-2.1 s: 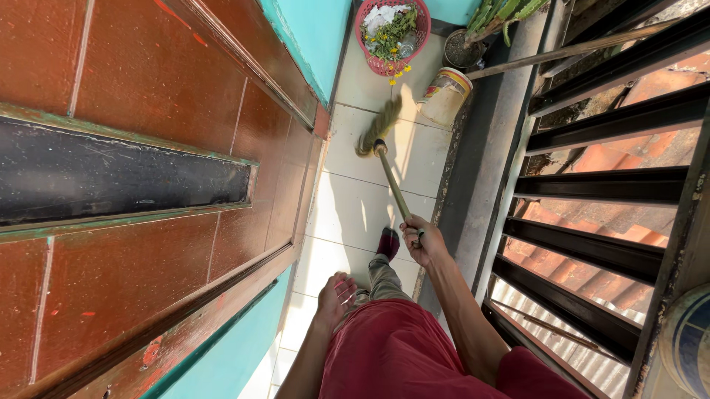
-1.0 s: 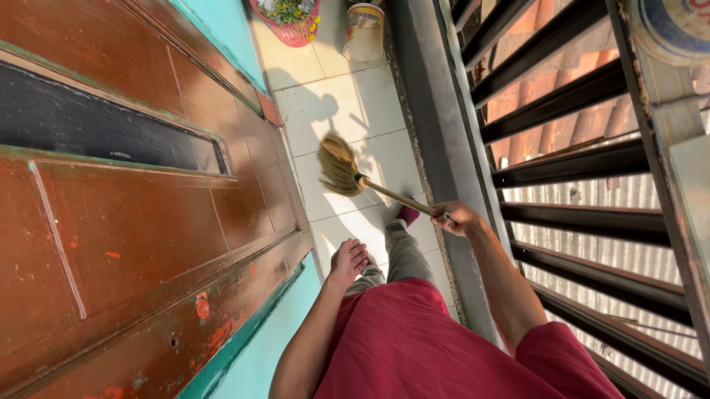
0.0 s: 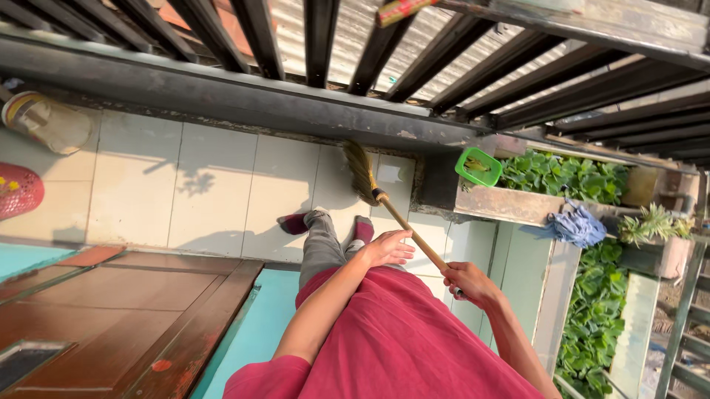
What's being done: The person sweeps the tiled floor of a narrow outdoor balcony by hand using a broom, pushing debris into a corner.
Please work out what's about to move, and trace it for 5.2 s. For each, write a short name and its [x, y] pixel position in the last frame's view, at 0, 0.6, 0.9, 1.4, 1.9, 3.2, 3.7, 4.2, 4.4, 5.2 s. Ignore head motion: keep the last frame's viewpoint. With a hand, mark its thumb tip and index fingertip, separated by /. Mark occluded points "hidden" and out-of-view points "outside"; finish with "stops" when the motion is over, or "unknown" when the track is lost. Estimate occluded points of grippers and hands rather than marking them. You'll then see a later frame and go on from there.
straw broom with wooden handle: [392, 211] [405, 212] [399, 204] [379, 210] [259, 186] [147, 196] [190, 212] [112, 216] [126, 225] [75, 142]
left hand: [410, 231]/[411, 235] [423, 237]/[426, 246] [433, 244]/[438, 254] [389, 237]/[394, 241] [314, 218]/[325, 218] [210, 207]/[231, 210] [225, 209]/[238, 227] [179, 214]/[195, 221] [180, 212]/[198, 218] [121, 216]/[137, 207]
right hand: [443, 271]/[441, 278] [421, 245]/[420, 254] [445, 258]/[439, 258] [391, 243]/[389, 248] [322, 220]/[318, 217] [226, 230]/[222, 227] [220, 234]/[220, 239] [183, 247]/[185, 246] [171, 237]/[165, 237] [106, 132]/[113, 133]

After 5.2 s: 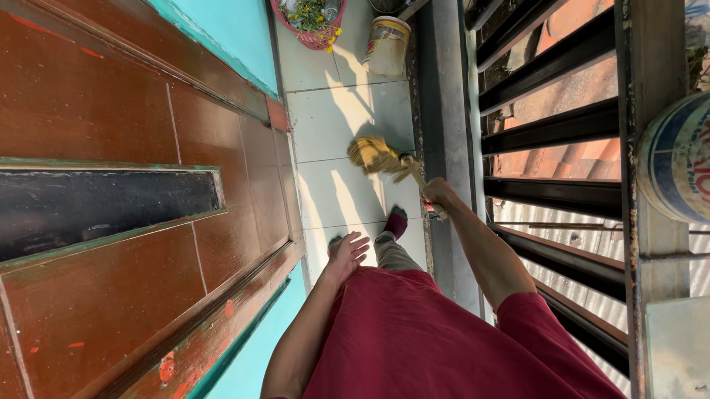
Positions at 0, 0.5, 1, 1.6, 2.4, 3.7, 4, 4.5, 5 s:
straw broom with wooden handle: [406, 166] [410, 181] [414, 177] [344, 243] [341, 160] [402, 206] [415, 178] [404, 175] [384, 220]
left hand: [354, 234]/[362, 233] [373, 233]/[378, 234] [354, 235]/[359, 234] [364, 245]/[370, 245] [357, 252]/[364, 250] [354, 237]/[360, 236] [339, 265]/[345, 263] [342, 273]/[347, 270] [323, 292]/[330, 288]
right hand: [421, 192]/[422, 196] [459, 227]/[453, 220] [438, 210]/[439, 215] [402, 254]/[397, 249] [397, 200]/[393, 188] [474, 205]/[466, 203] [455, 179]/[457, 179] [468, 196]/[464, 195] [420, 239]/[423, 235]

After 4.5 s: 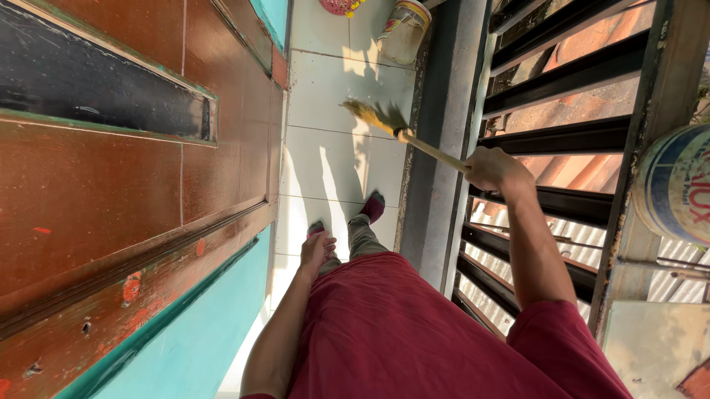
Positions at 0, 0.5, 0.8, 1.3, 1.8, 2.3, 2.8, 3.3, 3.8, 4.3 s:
straw broom with wooden handle: [416, 143] [379, 189] [372, 183] [374, 286] [354, 310] outside [302, 348] outside [318, 375] [332, 351]
left hand: [325, 233]/[330, 232] [301, 249]/[308, 247] [317, 269]/[321, 271] [331, 285]/[339, 286] [319, 351]/[326, 347] outside outside outside outside outside/[334, 398]
right hand: [474, 175]/[468, 175] [410, 214]/[414, 211] [413, 257]/[414, 243] [419, 304]/[420, 303] [359, 375]/[375, 360] outside [330, 393]/[335, 380] outside [355, 392]/[354, 394] outside

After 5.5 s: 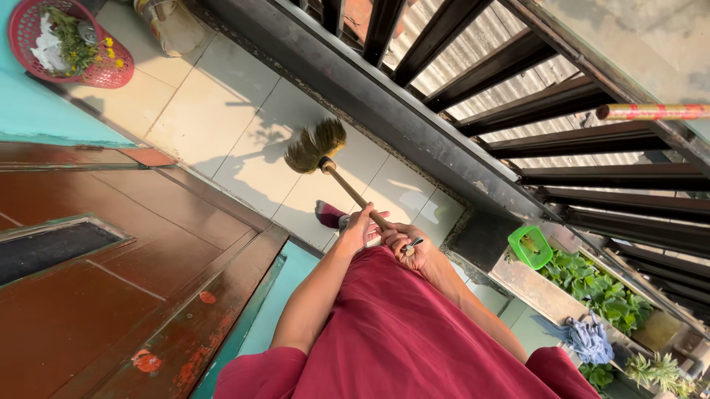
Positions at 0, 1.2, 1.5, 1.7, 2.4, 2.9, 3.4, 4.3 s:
straw broom with wooden handle: [341, 181] [443, 231] [460, 246] [410, 214] [297, 142] [265, 157] [322, 234] outside
left hand: [370, 205]/[379, 210] [441, 241]/[442, 251] [409, 220]/[411, 227] [388, 207]/[391, 212] [315, 163]/[322, 166] [280, 183]/[288, 181] [345, 222]/[353, 206] outside
right hand: [390, 223]/[380, 226] [461, 267]/[452, 264] [451, 268]/[450, 268] [410, 229]/[409, 230] [335, 178]/[330, 182] [297, 168]/[295, 174] [359, 235]/[378, 243] outside

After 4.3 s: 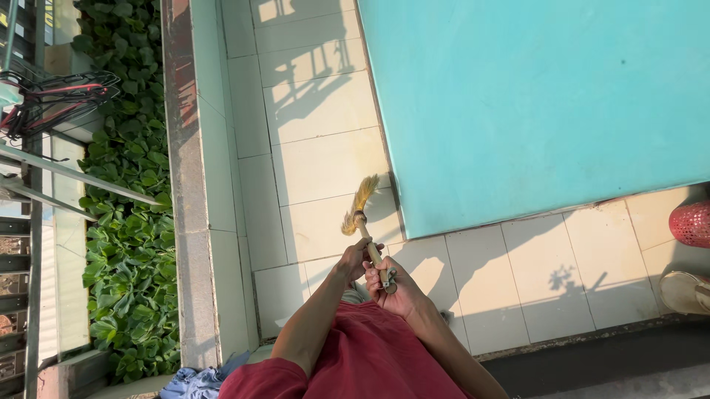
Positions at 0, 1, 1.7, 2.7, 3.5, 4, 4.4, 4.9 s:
straw broom with wooden handle: [363, 226] outside outside outside outside outside outside outside
left hand: [369, 235]/[381, 245] [293, 17]/[305, 25] outside outside outside outside outside outside
right hand: [377, 267]/[367, 265] [292, 23]/[300, 28] outside outside outside outside outside outside

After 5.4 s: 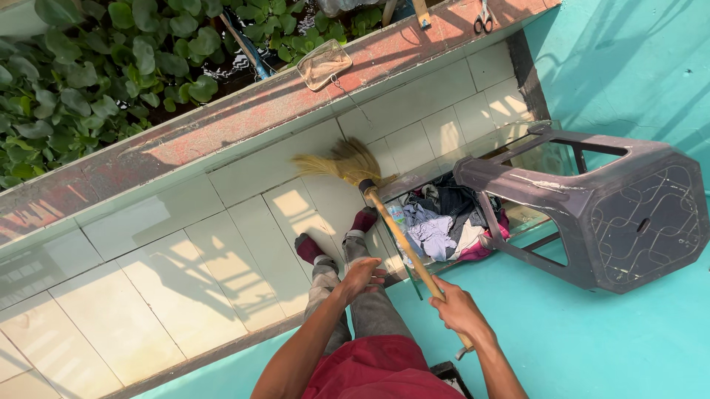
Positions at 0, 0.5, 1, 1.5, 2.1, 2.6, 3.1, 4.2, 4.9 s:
straw broom with wooden handle: [385, 216] [507, 129] [372, 199] [381, 227] [509, 126] [433, 149] [325, 227] [250, 268] [283, 248]
left hand: [377, 260]/[382, 261] [361, 261]/[368, 263] [359, 262]/[364, 264] [371, 257]/[378, 260] [354, 251]/[361, 251] [349, 253]/[356, 255] [336, 262]/[344, 266] [293, 283]/[307, 288] [290, 287]/[305, 291]
right hand: [432, 301]/[434, 276] [488, 179]/[489, 179] [400, 261]/[399, 244] [425, 317]/[429, 287] [495, 163]/[493, 162] [441, 179]/[441, 183] [401, 264]/[391, 249] [298, 328]/[299, 305] [305, 317]/[312, 293]

